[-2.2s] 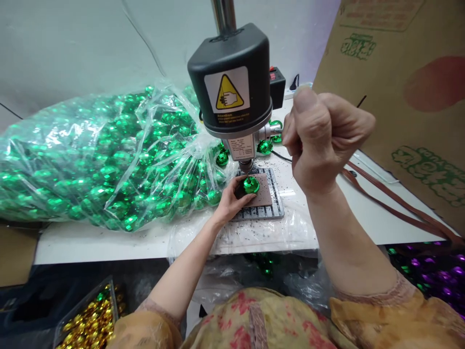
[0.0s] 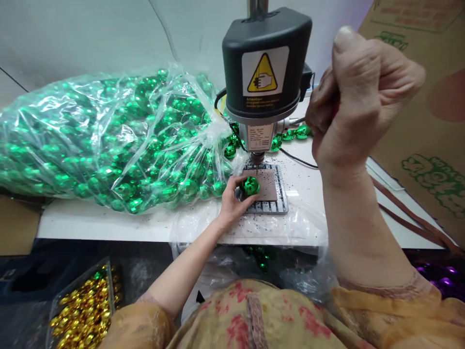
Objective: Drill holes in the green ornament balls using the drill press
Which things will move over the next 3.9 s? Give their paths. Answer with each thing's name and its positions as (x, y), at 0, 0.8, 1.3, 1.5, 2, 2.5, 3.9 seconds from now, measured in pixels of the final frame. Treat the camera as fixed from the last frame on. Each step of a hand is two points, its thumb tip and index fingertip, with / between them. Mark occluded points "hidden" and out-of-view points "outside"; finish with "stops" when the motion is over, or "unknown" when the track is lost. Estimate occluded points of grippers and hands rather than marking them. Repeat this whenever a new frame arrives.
drill press feed lever: (311, 116) (313, 114) (318, 113) (319, 111) (316, 116) (318, 117) (306, 132)
green ornament ball: (230, 151) (230, 151) (235, 138) (241, 135) (258, 166) (267, 169) (263, 175)
left hand: (258, 195)/(248, 179) (233, 157)/(241, 151) (236, 145)/(237, 137) (233, 156)/(233, 143) (241, 173)/(239, 164) (255, 182)/(249, 165) (263, 188)/(255, 171)
right hand: (336, 36)/(322, 110) (344, 37)/(314, 110) (347, 36)/(316, 116) (348, 30)/(315, 116) (346, 36)/(315, 114) (344, 38)/(320, 117) (321, 123)/(305, 163)

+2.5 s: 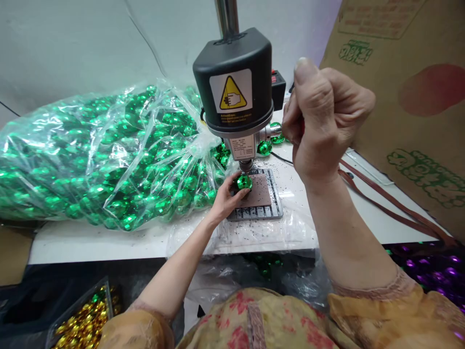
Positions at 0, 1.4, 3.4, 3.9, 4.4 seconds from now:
drill press feed lever: (288, 129) (283, 142) (285, 131) (289, 128) (291, 129)
green ornament ball: (225, 160) (225, 160) (224, 153) (217, 161) (237, 191)
left hand: (249, 188)/(242, 172) (257, 194)/(248, 177) (230, 162)/(233, 153) (222, 170)/(226, 160) (234, 188)/(235, 180)
right hand: (299, 59)/(290, 129) (292, 135)/(288, 169) (298, 69)/(293, 136) (300, 78)/(288, 138) (300, 78)/(290, 139)

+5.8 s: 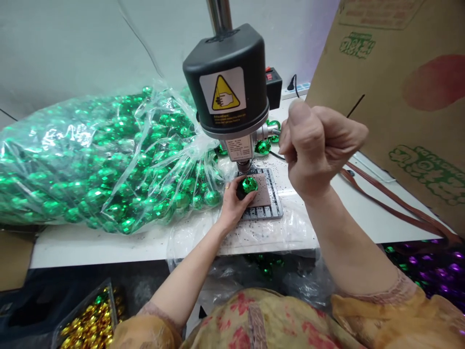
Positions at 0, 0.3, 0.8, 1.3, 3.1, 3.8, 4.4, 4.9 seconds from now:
drill press feed lever: (286, 136) (282, 142) (278, 145) (277, 147) (280, 127) (282, 131) (284, 129) (280, 138)
green ornament ball: (222, 149) (222, 149) (222, 149) (222, 149) (220, 151) (234, 186) (247, 185) (245, 186)
left hand: (254, 191)/(245, 177) (255, 191)/(246, 177) (256, 191)/(246, 177) (256, 190)/(246, 177) (226, 155)/(224, 148) (239, 187)/(231, 178) (254, 193)/(246, 177) (255, 193)/(246, 177)
right hand: (290, 106)/(286, 157) (290, 123)/(285, 165) (289, 143)/(294, 174) (279, 161)/(293, 182) (288, 83)/(282, 140) (289, 80)/(283, 142) (293, 77)/(285, 142) (291, 117)/(285, 159)

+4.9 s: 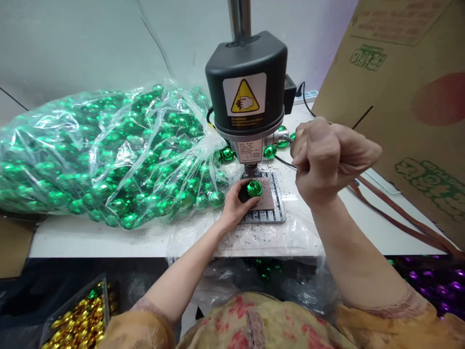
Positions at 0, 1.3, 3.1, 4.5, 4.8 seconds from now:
drill press feed lever: (297, 142) (292, 150) (303, 132) (305, 134) (303, 136)
green ornament ball: (227, 153) (227, 153) (226, 152) (255, 187) (256, 188)
left hand: (259, 196)/(251, 180) (260, 196)/(252, 181) (230, 160)/(232, 152) (258, 194)/(249, 179) (259, 195)/(251, 179)
right hand: (312, 123)/(299, 164) (300, 148)/(301, 180) (316, 77)/(302, 140) (319, 69)/(303, 137) (313, 90)/(300, 149)

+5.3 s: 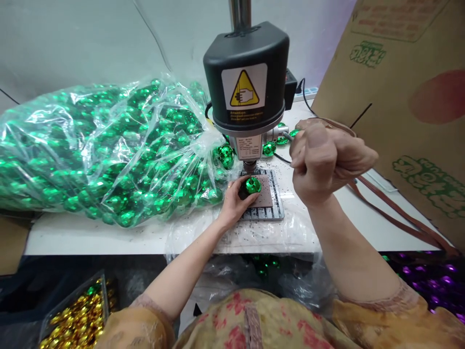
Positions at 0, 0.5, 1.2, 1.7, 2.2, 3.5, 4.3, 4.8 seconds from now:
drill press feed lever: (296, 139) (292, 145) (301, 129) (299, 126) (301, 128) (303, 118) (298, 138) (292, 142)
green ornament ball: (252, 185) (253, 186) (258, 228) hidden hidden hidden hidden hidden
green ornament ball: (225, 153) (225, 153) (225, 153) (225, 153) (229, 153) (258, 180) (255, 184) (254, 184)
left hand: (259, 192)/(251, 176) (259, 193)/(251, 177) (269, 232)/(258, 212) (225, 173)/(233, 165) (233, 164)/(228, 149) (253, 187)/(244, 175) (259, 193)/(249, 178) (259, 193)/(249, 178)
right hand: (311, 129)/(299, 170) (304, 147)/(304, 176) unknown

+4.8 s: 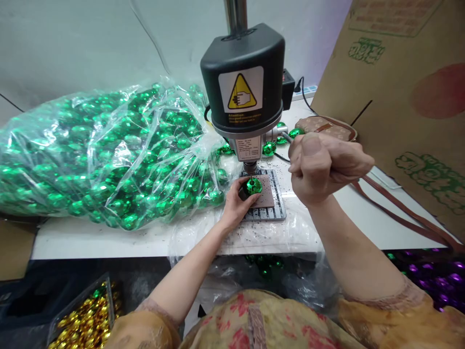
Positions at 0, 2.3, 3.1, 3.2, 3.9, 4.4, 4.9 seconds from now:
drill press feed lever: (292, 142) (302, 127) (307, 127) (308, 127) (307, 129) (299, 138) (294, 142)
green ornament ball: (227, 148) (226, 158) (250, 181) (254, 180) (260, 185) (256, 185) (255, 186)
left hand: (260, 193)/(251, 178) (232, 165)/(229, 154) (249, 186)/(239, 173) (252, 188)/(242, 174) (259, 193)/(250, 178) stops
right hand: (303, 138)/(302, 175) (317, 71)/(300, 137) (319, 73)/(301, 138) (317, 76)/(304, 139) (318, 79)/(301, 146) (308, 124)/(300, 166) (299, 147)/(303, 178)

